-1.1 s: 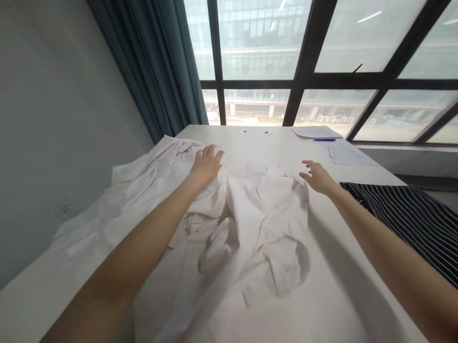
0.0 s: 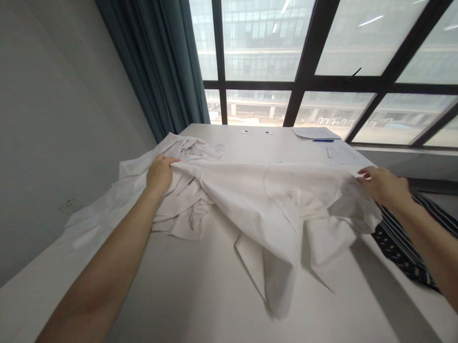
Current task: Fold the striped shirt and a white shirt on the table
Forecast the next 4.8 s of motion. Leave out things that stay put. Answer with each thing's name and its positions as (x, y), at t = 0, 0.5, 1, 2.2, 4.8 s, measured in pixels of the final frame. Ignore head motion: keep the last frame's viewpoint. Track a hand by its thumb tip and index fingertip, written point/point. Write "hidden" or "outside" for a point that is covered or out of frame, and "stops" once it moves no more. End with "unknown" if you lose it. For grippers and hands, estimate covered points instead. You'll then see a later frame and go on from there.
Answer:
white button-up shirt: (272, 210) (270, 212) (272, 216) (272, 227) (263, 251)
left hand: (170, 164)/(181, 163) (250, 249)/(275, 248) (223, 188)/(229, 185) (199, 213)/(205, 216) (204, 199)/(202, 189)
right hand: (356, 174)/(358, 175) (311, 226)/(297, 215) (344, 203)/(338, 201) unknown

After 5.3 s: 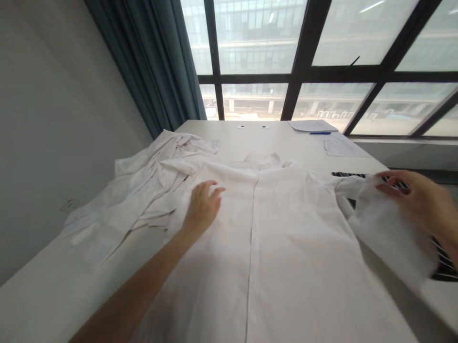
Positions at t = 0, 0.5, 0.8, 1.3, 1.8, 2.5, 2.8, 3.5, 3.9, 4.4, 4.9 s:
white button-up shirt: (255, 243) (256, 241) (256, 242) (256, 236) (256, 230) (256, 218) (256, 221) stops
left hand: (217, 199)/(224, 190) (254, 232)/(259, 214) (254, 233)/(259, 214) (253, 233)/(258, 216) (220, 157)/(221, 154) (217, 151)/(215, 145) (252, 172)/(250, 165) unknown
right hand: (378, 185)/(381, 176) (391, 170)/(386, 166) (360, 181)/(376, 168) unknown

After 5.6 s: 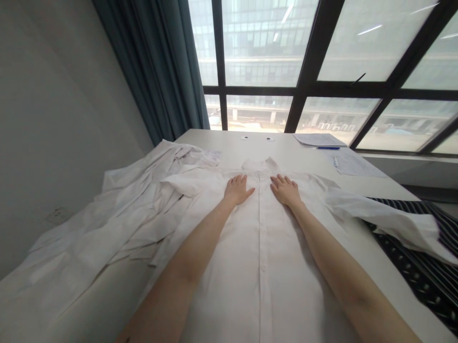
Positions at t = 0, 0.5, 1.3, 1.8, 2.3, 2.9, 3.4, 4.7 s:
left hand: (253, 187)/(245, 175) (247, 178)/(241, 170) (254, 183)/(249, 172) (241, 179)/(233, 170) (261, 195)/(258, 184) (243, 189)/(242, 181) (261, 201)/(261, 189) (261, 200)/(260, 189)
right hand: (272, 184)/(272, 177) (273, 184)/(275, 177) (290, 178)/(295, 173) (292, 183)/(296, 177) (275, 194)/(276, 185) (289, 192)/(288, 185) (273, 199)/(268, 192) (275, 197)/(269, 193)

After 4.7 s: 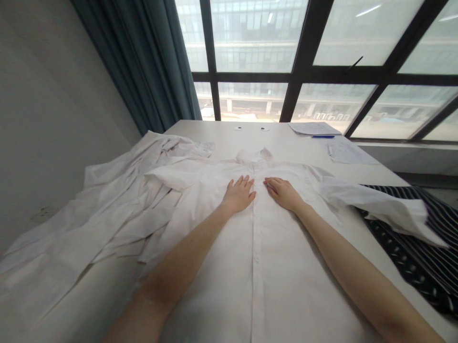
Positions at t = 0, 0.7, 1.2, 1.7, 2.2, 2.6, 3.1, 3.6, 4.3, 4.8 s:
right hand: (269, 188)/(263, 184) (276, 185)/(275, 177) unknown

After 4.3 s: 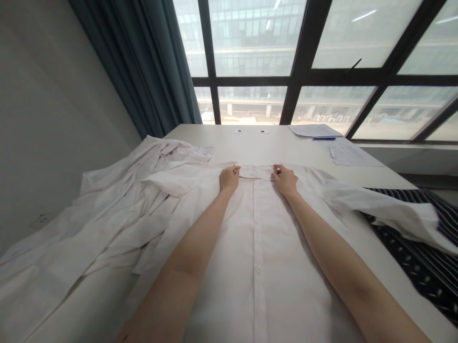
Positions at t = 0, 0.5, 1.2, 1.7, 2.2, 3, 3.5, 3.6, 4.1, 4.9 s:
white button-up shirt: (258, 242) (258, 242) (257, 250) (257, 250) (257, 262) (259, 268) (258, 265) (259, 269) stops
left hand: (237, 170)/(239, 167) (246, 176)/(249, 168) (245, 184)/(244, 173) (242, 190)/(242, 177) (266, 248)/(269, 227) (233, 247)/(229, 218) unknown
right hand: (275, 173)/(274, 166) (269, 175)/(266, 165) (269, 185)/(268, 174) (316, 188)/(308, 173) (414, 219)/(407, 207) (309, 242)/(295, 228) (330, 223)/(326, 215) (331, 221)/(328, 209) (337, 217)/(333, 207) (340, 220)/(337, 213)

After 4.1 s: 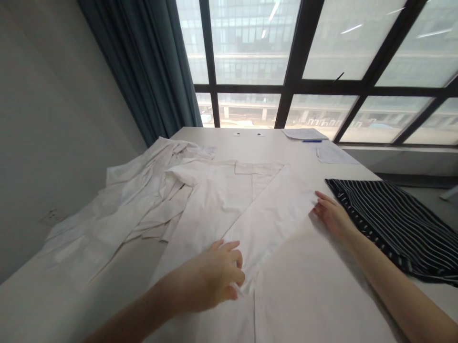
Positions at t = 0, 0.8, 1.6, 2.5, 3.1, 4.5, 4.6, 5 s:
left hand: (235, 299)/(236, 298) (228, 240)/(227, 244) (214, 258)/(229, 252) (216, 254)/(226, 242) (234, 307)/(244, 277) (220, 318)/(234, 305) (216, 313)/(231, 305) (219, 303)/(224, 312)
right hand: (316, 200)/(314, 193) (319, 203)/(317, 198) (281, 182)/(281, 175) (272, 205)/(269, 196) (283, 241)/(273, 228) (270, 270)/(261, 266) (270, 270)/(261, 266) (270, 279)/(258, 274)

